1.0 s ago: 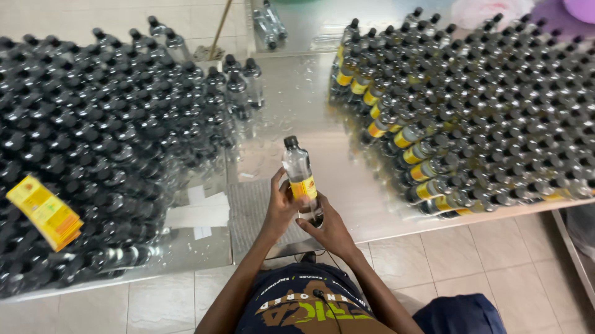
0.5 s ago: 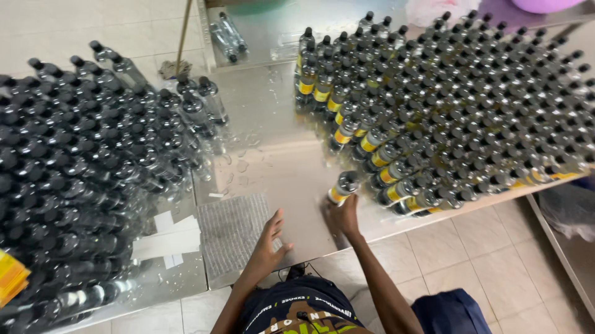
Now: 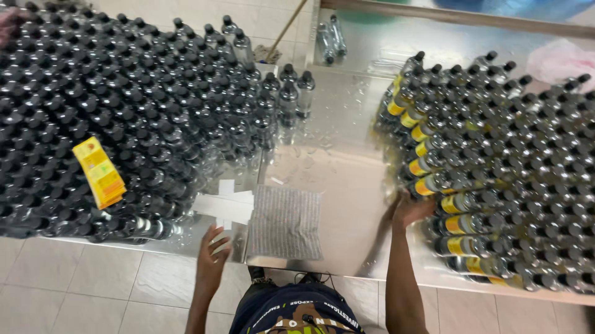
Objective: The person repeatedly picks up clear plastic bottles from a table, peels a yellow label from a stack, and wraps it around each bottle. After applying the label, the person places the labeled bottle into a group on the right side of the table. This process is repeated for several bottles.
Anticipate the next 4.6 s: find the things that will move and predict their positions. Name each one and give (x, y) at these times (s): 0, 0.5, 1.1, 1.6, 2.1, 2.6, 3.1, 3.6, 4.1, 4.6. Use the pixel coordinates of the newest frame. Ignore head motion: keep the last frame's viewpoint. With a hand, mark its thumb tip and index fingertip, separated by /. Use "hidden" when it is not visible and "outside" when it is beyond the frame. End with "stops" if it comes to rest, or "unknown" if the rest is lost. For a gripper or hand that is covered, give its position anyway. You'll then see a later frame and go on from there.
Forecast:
clear unlabeled bottle with black cap: hidden (265, 148) (283, 151) (287, 216) stops
yellow label with white backing: hidden (93, 171) (108, 169) (102, 168) (287, 198) (316, 216) (315, 213) (301, 215) (300, 211) (318, 212)
left hand: (229, 246)/(216, 225) (109, 218)/(102, 204) (131, 199)/(128, 193) (108, 188)/(106, 188) (266, 210)/(258, 197) (312, 216)/(311, 208) (310, 217)/(308, 205) (297, 215)/(298, 209) (267, 205)/(267, 202) (316, 214)/(315, 206)
right hand: (406, 189)/(432, 193) (267, 152)/(283, 128) (283, 166)/(298, 161) (288, 230)/(305, 225) (282, 221)/(287, 203) (312, 225)/(319, 211) (310, 224)/(318, 207) (300, 225)/(302, 209) (323, 232)/(331, 212) (324, 215)/(327, 194)

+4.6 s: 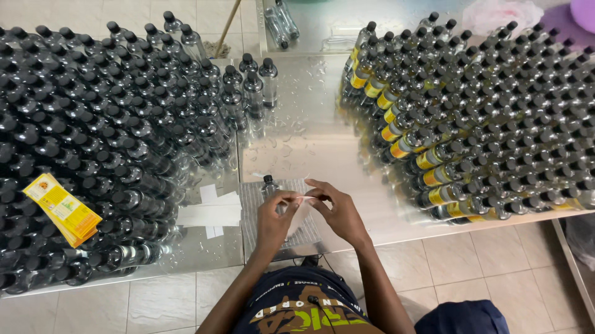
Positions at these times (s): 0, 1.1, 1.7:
yellow label with white backing: (303, 198) (302, 206) (283, 199)
left hand: (301, 200)/(299, 193) (301, 207)/(303, 204) (260, 191)/(258, 187)
right hand: (309, 199)/(308, 179) (308, 201)/(304, 191) (324, 209)/(322, 211)

